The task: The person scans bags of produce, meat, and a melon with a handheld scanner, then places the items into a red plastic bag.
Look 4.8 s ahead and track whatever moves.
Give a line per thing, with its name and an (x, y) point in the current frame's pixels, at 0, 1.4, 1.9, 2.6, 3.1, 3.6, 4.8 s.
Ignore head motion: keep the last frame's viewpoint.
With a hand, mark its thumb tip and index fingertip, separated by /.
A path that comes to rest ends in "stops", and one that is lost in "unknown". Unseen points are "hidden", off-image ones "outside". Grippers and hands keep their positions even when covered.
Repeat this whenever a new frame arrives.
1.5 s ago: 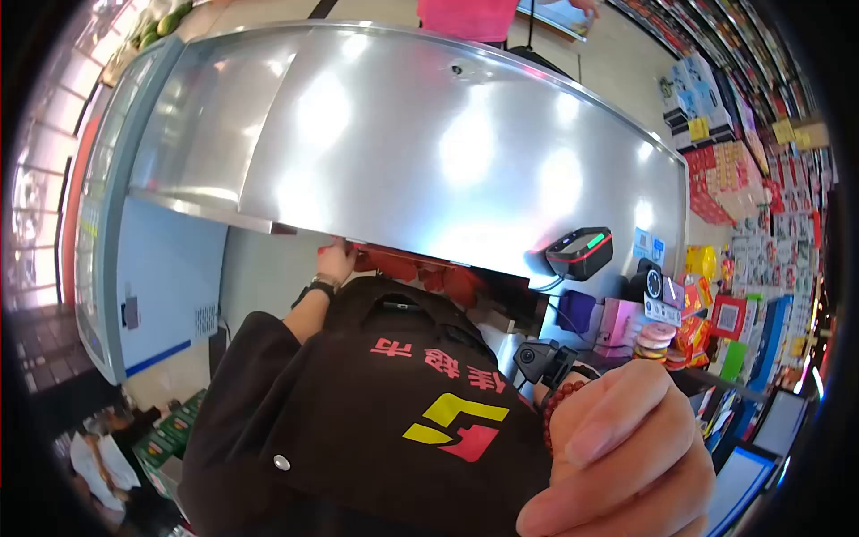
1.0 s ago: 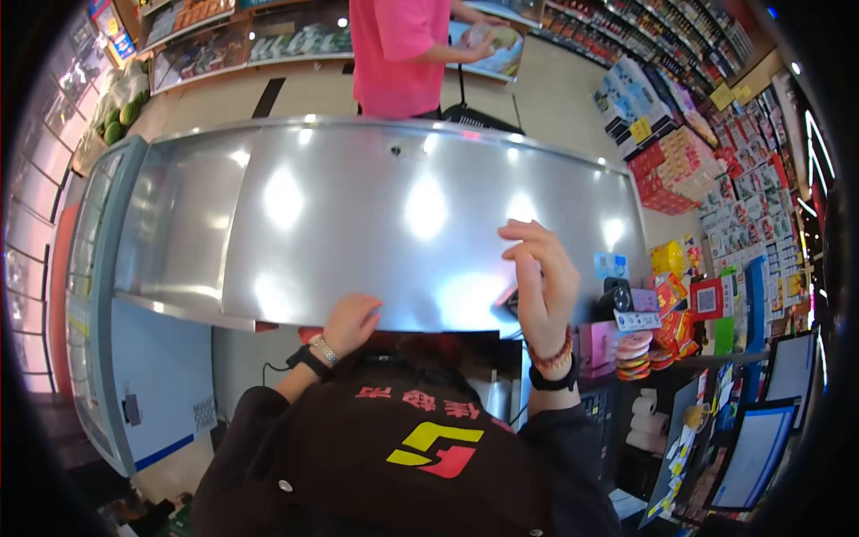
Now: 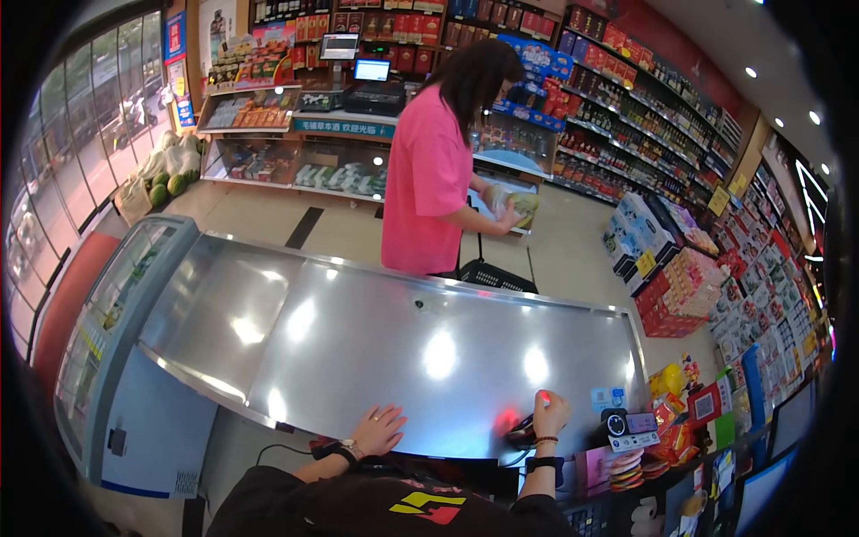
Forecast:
black barcode scanner: (526, 430) (525, 430) (525, 430) (531, 427) (528, 428) (506, 422) (519, 432)
bag of round green fruit: (517, 208) (517, 208) (517, 208) (517, 208) (426, 355) (427, 373) (350, 341)
left hand: (400, 434)/(404, 419) (399, 435)/(403, 420) (398, 435)/(403, 420) (397, 434)/(401, 418) (434, 364)/(439, 359) (442, 391)/(443, 358) (385, 367)/(387, 352)
right hand: (540, 394)/(544, 393) (541, 394)/(543, 398) (539, 395)/(542, 398) (531, 421)/(554, 406) (513, 441)/(552, 410) (490, 432)/(523, 399) (500, 437)/(543, 418)

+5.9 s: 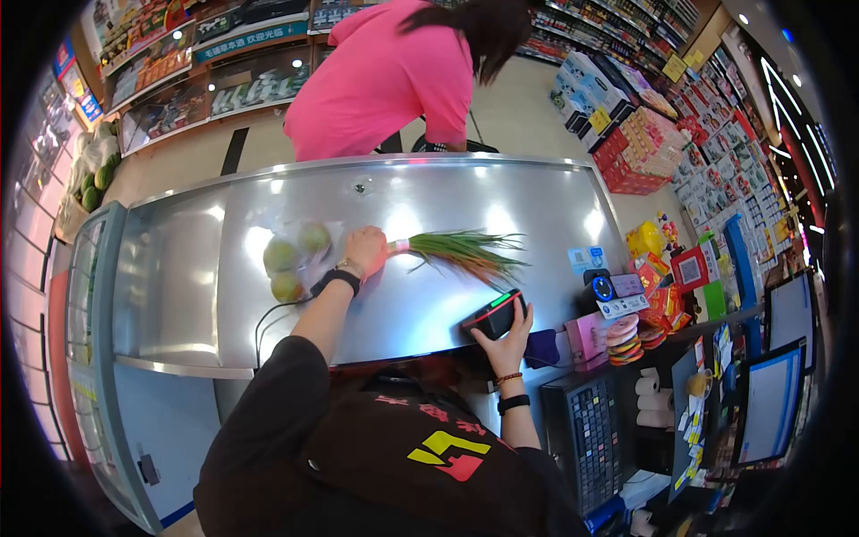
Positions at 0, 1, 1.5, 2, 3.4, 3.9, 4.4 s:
black barcode scanner: (495, 315) (467, 310) (488, 313) (489, 314) (492, 338) (482, 331) (487, 340)
bunch of green onions: (443, 247) (282, 232) stops
bag of long green stalk vegetables: hidden hidden (436, 115) (436, 115) (417, 245) (367, 261) (364, 261)
left hand: (387, 246)/(382, 242) (295, 284)/(290, 285) (393, 312)/(394, 297) (397, 315)/(398, 297) (413, 294)/(413, 281) (373, 266)/(366, 238) (379, 251)/(370, 249)
right hand: (474, 332)/(519, 299) (448, 330)/(482, 288) (470, 330)/(513, 298) (469, 329)/(513, 298) (471, 358)/(513, 321) (463, 354)/(501, 313) (465, 362)/(505, 323)

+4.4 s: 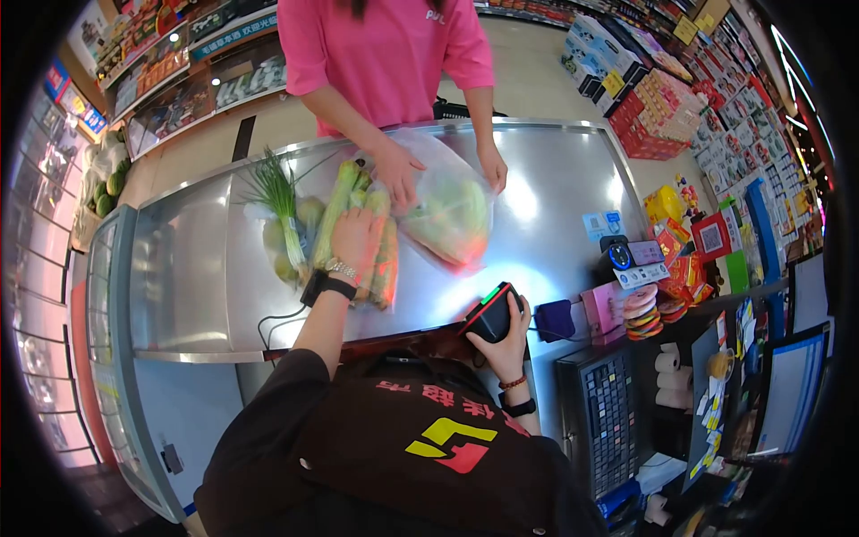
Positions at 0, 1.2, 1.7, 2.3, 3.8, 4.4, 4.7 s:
left hand: (377, 224)/(368, 223) (414, 297)/(415, 288) (414, 296)/(415, 289) (415, 296)/(416, 288) (414, 296)/(416, 288) (433, 337)/(439, 329) (428, 346)/(440, 333)

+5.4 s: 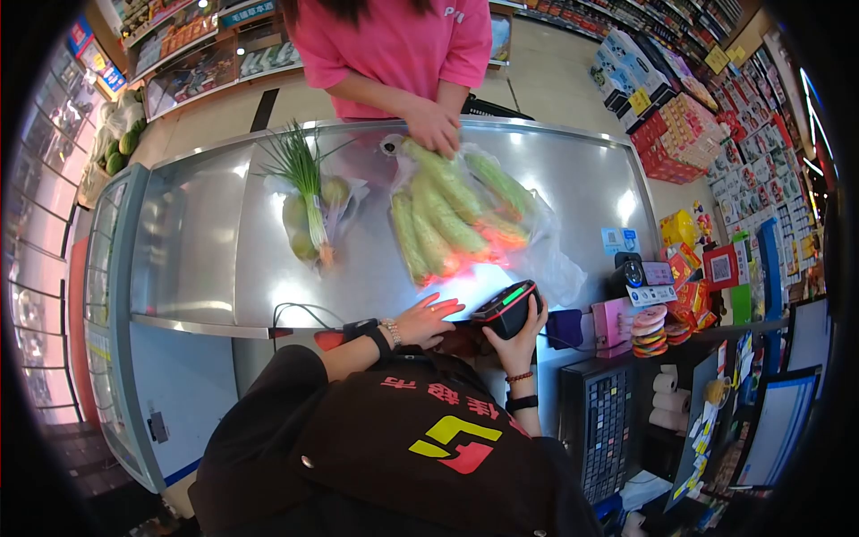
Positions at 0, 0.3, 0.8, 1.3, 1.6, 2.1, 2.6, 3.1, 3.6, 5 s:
black barcode scanner: (507, 310) (506, 310) (507, 310) (507, 309) (507, 309) (509, 303) (512, 297) (514, 290) (448, 213) (577, 284)

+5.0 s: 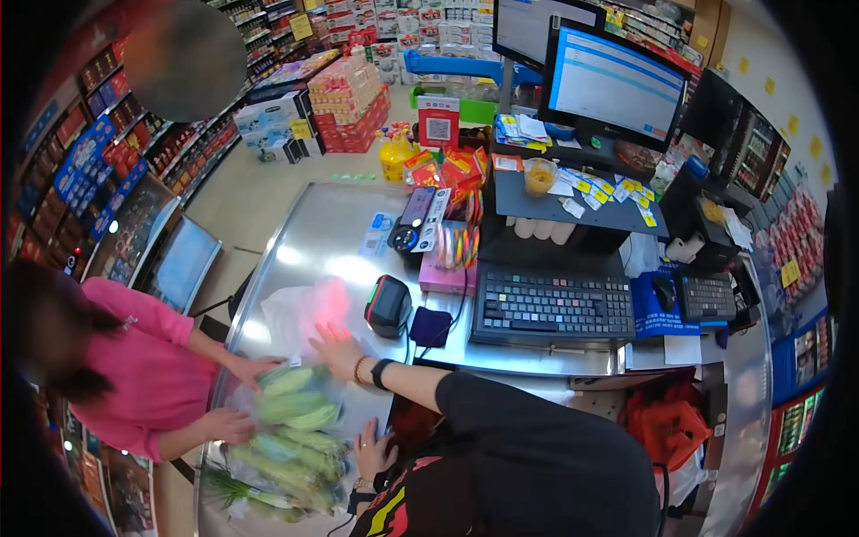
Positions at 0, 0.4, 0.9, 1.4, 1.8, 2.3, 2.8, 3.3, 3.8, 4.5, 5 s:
bag of pale green gourds: (295, 400) (295, 400) (295, 400) (289, 460) (289, 458) (288, 445) (289, 440) (288, 436) (296, 430) (314, 408) (316, 416)
translucent white plastic bag: (306, 315) (306, 315) (305, 389) (302, 396) (311, 397) (311, 386) (318, 390) (307, 388) (311, 387) (300, 381) (303, 394)
left hand: (397, 449)/(393, 434) (393, 449)/(390, 435) (312, 458)/(308, 450) (279, 459)/(267, 454) (289, 485)/(270, 491) (285, 481)/(293, 479) (282, 465)/(290, 458) (301, 453)/(301, 448) (307, 464)/(309, 459) (298, 433)/(269, 431) (268, 413)/(262, 404)
right hand: (330, 362)/(314, 339) (319, 386)/(330, 387) (328, 422)/(339, 423) (306, 442)/(317, 435) (320, 448)/(323, 445) (330, 450)/(329, 446) (331, 455)/(332, 452) (310, 454)/(320, 449) (340, 459)/(332, 452) (336, 431)/(338, 427) (341, 410)/(340, 404)

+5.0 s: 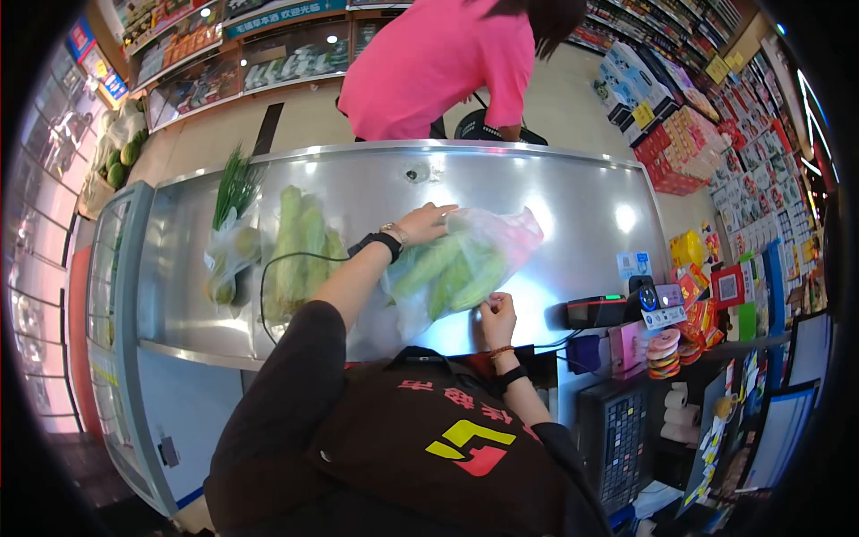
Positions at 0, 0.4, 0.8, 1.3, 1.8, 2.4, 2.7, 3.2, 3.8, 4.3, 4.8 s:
black barcode scanner: (595, 311) (595, 311) (595, 311) (595, 311) (595, 311) (595, 311) (595, 311) (600, 308) (586, 307) (564, 333) (551, 325)
bag of long green stalk vegetables: (301, 252) (301, 252) (301, 252) (301, 252) (301, 252) (283, 265) (241, 263) (235, 270) stops
bag of pale green gourds: (450, 268) (442, 275) (415, 295) (372, 250) (379, 275) (347, 236) (308, 234) (308, 248) stops
translucent white plastic bag: (476, 252) (448, 274) (414, 286) (388, 237) (373, 253) (343, 223) (308, 222) (311, 236) stops
bag of red meat: hidden hidden hidden hidden hidden (525, 105) (525, 105) (525, 105) (513, 264) (459, 284) (467, 281)
left hand: (447, 226)/(450, 213) (388, 254)/(387, 253) (358, 316)/(349, 316) (348, 171)/(347, 192) (309, 182)/(314, 190) (280, 316)/(263, 283) (238, 305)/(227, 278) (404, 304)/(408, 283) (513, 241)/(509, 220) (418, 274)/(423, 282) (453, 283)/(473, 296)
right hand: (484, 303)/(489, 299) (458, 347)/(457, 345) (451, 360)/(452, 360) (510, 286)/(500, 295) (452, 205)/(443, 211) (364, 266)/(384, 228) (321, 288)/(330, 258) (564, 310)/(592, 290) (581, 319)/(620, 301) (556, 347)/(598, 323) (547, 339)/(589, 312)

